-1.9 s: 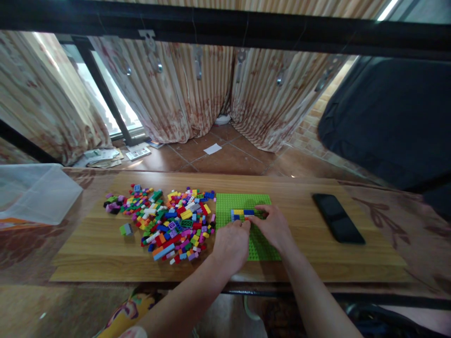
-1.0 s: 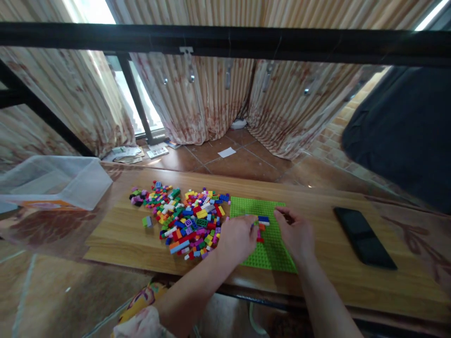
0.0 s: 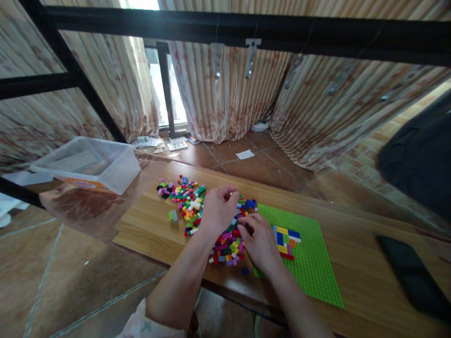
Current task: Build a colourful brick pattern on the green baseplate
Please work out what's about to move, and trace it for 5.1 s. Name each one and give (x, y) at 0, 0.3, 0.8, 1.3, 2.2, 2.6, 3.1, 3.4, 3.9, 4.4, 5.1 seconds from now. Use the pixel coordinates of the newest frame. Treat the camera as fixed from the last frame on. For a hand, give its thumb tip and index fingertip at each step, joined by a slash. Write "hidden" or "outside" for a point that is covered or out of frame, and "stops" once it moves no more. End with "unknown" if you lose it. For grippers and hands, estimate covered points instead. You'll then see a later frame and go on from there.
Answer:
light blue brick: hidden (237, 218) (240, 212) (263, 213) (251, 201) (253, 207) (270, 216) (315, 227) (305, 242) (300, 242) (301, 243)
left hand: (237, 193)/(239, 192) (237, 194)/(239, 194) (239, 196)/(240, 193) (265, 220)/(275, 214) (252, 207)/(257, 201) (251, 211)/(260, 207) (262, 221)/(273, 210) (273, 230)/(282, 221) (284, 241)/(288, 239) (280, 241)/(284, 243) (279, 243)/(285, 243)
right hand: (240, 225)/(237, 223) (235, 223)/(233, 218) (244, 216)/(240, 211) (268, 210)/(262, 211) (258, 221)/(252, 220) (258, 221)/(249, 213) (269, 219)/(266, 211) (313, 227)/(311, 222) (305, 243)/(300, 242) (302, 242)/(298, 241) (301, 246)/(297, 242)

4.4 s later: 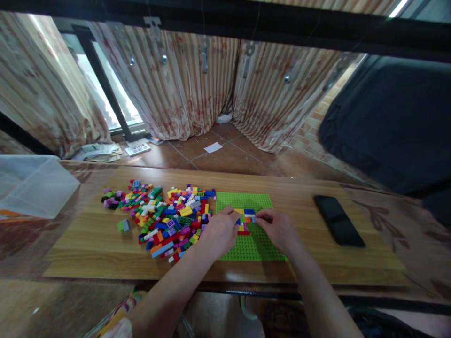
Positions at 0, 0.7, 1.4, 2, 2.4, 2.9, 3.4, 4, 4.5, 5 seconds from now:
small yellow brick: hidden hidden hidden hidden hidden hidden hidden hidden (203, 233) (226, 213)
left hand: (235, 223)/(240, 224) (235, 225)/(241, 224) (235, 226)/(241, 225) (236, 226)/(241, 225) (236, 226)/(240, 227) (236, 225)/(241, 224) (216, 202)/(224, 197) (186, 190)/(192, 187) (188, 191)/(195, 188) (226, 215)/(229, 220)
right hand: (256, 219)/(254, 219) (256, 223)/(253, 220) (254, 222)/(253, 219) (255, 217)/(253, 219) (255, 217)/(253, 220) (256, 218)/(251, 221) (258, 206)/(256, 207) (208, 237)/(204, 234) (207, 235)/(204, 237) (226, 216)/(223, 212)

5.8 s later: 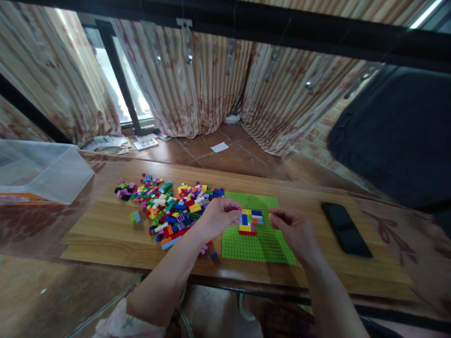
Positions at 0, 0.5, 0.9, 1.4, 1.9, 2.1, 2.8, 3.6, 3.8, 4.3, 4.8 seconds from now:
magenta brick: hidden (243, 214) (240, 214) (252, 218) (256, 220) (254, 227) stops
small yellow brick: (270, 215) (268, 225) (271, 223) hidden hidden hidden hidden hidden hidden hidden hidden
left hand: (242, 214)/(243, 213) (246, 220)/(248, 217) (248, 220)/(251, 220) (250, 223)/(254, 217) (247, 222)/(252, 217) (243, 223)/(250, 222) (241, 226)/(247, 224) stops
right hand: (270, 215)/(268, 212) (269, 225)/(263, 222) (273, 224)/(268, 220) (253, 220)/(249, 215) (256, 223)/(254, 219) (257, 226)/(255, 223) (254, 225)/(255, 228) stops

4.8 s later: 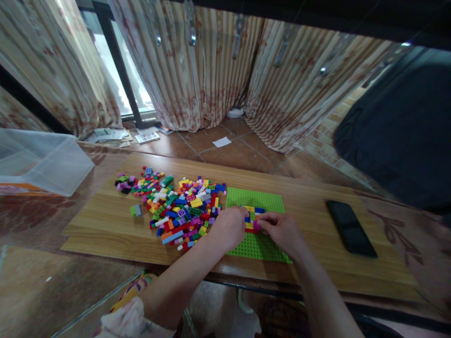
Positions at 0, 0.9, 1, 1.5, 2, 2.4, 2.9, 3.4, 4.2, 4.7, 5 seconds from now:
small yellow brick: hidden hidden hidden hidden (275, 224) (274, 221) (264, 223) (262, 225) (261, 224) stops
left hand: (242, 223)/(248, 221) (242, 223)/(248, 221) (241, 223)/(247, 221) (242, 222)/(248, 221) (242, 222)/(248, 220) (238, 212)/(244, 212) (240, 216)/(244, 217) (240, 217)/(243, 218) (240, 217)/(242, 219) (240, 218)/(244, 219) (232, 209)/(238, 210)
right hand: (257, 221)/(255, 223) (258, 221)/(255, 224) (258, 221)/(256, 225) (257, 221)/(262, 229) (288, 210)/(286, 219) (273, 223)/(272, 221) (265, 224)/(263, 224) (259, 223)/(261, 224) (262, 223)/(261, 222) (258, 222)/(261, 222) (259, 219)/(262, 221)

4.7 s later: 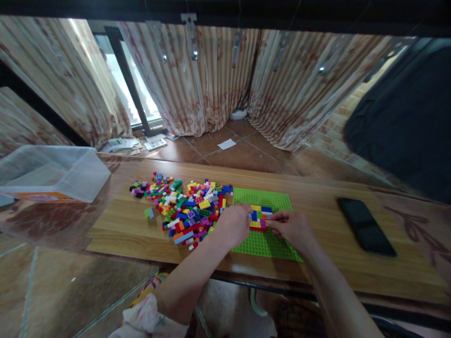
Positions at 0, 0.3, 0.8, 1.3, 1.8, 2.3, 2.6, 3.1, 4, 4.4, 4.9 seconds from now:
small yellow brick: (268, 223) (267, 221) (272, 210) (267, 223) (271, 224) (226, 232) (218, 240) hidden hidden hidden hidden
dark blue brick: hidden (224, 251) (224, 251) (224, 251) (224, 251) (224, 251) (224, 251) (219, 233) (210, 203) hidden hidden
light purple brick: hidden hidden hidden hidden hidden hidden (209, 248) (209, 248) (221, 217) (226, 205) (234, 202)
dark green brick: hidden hidden hidden hidden hidden hidden hidden hidden hidden (221, 205) (227, 198)
left hand: (248, 217)/(251, 219) (239, 208)/(246, 210) (222, 196)/(228, 195) (228, 200)/(233, 204) (224, 199)/(230, 198) (214, 191)/(220, 191) (200, 183)/(205, 183) (191, 182)/(197, 183) (202, 188)/(207, 189) (225, 196)/(227, 202) (226, 202)/(233, 197)
right hand: (266, 221)/(270, 222) (266, 219)/(270, 220) (271, 211)/(270, 212) (268, 225)/(267, 223) (271, 226)/(273, 224) (227, 236)/(225, 233) (223, 240)/(222, 243) (211, 243)/(208, 246) (209, 208)/(208, 209) (224, 200)/(224, 203) (233, 196)/(230, 195)

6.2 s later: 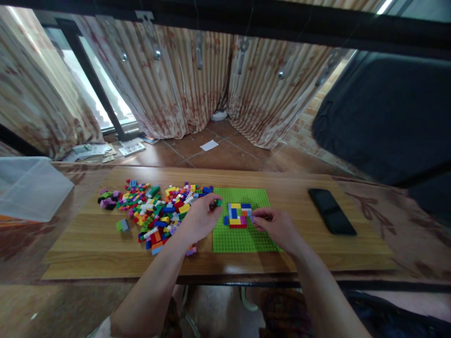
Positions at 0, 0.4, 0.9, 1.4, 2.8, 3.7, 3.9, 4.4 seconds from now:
dark blue brick: (226, 221) (226, 221) hidden hidden (240, 211) (253, 216) stops
dark green brick: (218, 203) (220, 212) (227, 216) hidden (227, 211) (228, 216) stops
left hand: (220, 208)/(224, 201) (218, 217)/(222, 212) (221, 219)/(227, 215) (222, 220)/(227, 217) (238, 216)/(240, 209) (234, 218)/(234, 215) stops
right hand: (251, 219)/(250, 216) (250, 217)/(247, 216) (249, 217)/(246, 216) (247, 216)/(247, 216) (244, 208)/(238, 211) (250, 220)/(251, 216) stops

